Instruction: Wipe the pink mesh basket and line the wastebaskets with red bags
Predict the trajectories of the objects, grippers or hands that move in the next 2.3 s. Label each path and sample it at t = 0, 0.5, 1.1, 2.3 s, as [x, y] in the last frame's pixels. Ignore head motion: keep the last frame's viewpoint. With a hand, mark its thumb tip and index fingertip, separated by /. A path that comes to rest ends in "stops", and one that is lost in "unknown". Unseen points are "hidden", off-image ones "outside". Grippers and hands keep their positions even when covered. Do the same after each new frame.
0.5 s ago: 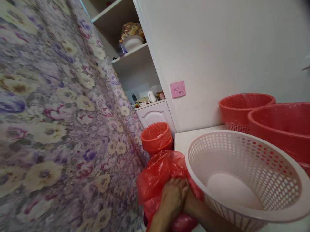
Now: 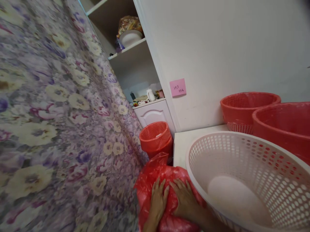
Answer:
red plastic bag: [166, 190] [169, 191] [170, 193] [172, 198]
left hand: [166, 188]/[164, 181] [169, 190]/[165, 183] [166, 189]/[161, 178] [162, 183]/[158, 182]
right hand: [174, 215]/[171, 184] [176, 213]/[176, 186] [181, 213]/[183, 185] [196, 223]/[191, 203]

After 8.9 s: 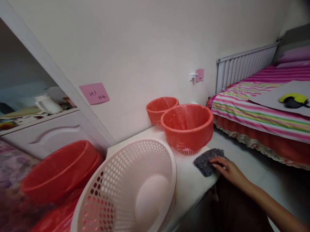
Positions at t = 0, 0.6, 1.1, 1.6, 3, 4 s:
dark gray cloth: [208, 161] [205, 167] [203, 201] [201, 214] [211, 192] [217, 196]
right hand: [213, 165]/[208, 164] [215, 169]/[207, 159] [209, 188]/[201, 198] [222, 224]/[208, 195] [226, 170]/[217, 164] [228, 175]/[221, 173]

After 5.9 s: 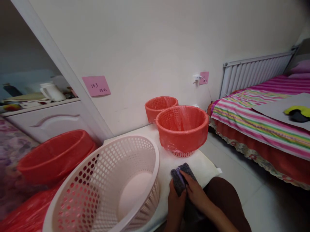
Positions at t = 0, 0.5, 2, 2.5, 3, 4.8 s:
dark gray cloth: [183, 182] [188, 188] [193, 189] [185, 195] [184, 197] [192, 189]
left hand: [185, 189]/[176, 177] [186, 186]/[178, 177] [191, 190]/[185, 181] [185, 193]/[180, 186] [187, 197]/[186, 184] outside/[5, 226]
right hand: [188, 187]/[180, 171] [191, 180]/[191, 170] [195, 186]/[195, 180] [190, 202]/[188, 188] [194, 207]/[189, 190] [190, 186]/[190, 163]

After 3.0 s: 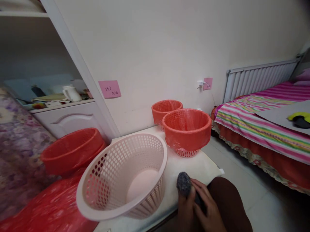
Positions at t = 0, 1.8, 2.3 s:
dark gray cloth: [188, 189] [196, 181] [195, 180]
pink mesh basket: [128, 175] [128, 175] [131, 186]
left hand: [190, 187]/[189, 179] [58, 207]/[53, 192] [90, 177]/[92, 171]
right hand: [197, 198]/[192, 183] [194, 176]/[194, 159] [192, 172]/[193, 155]

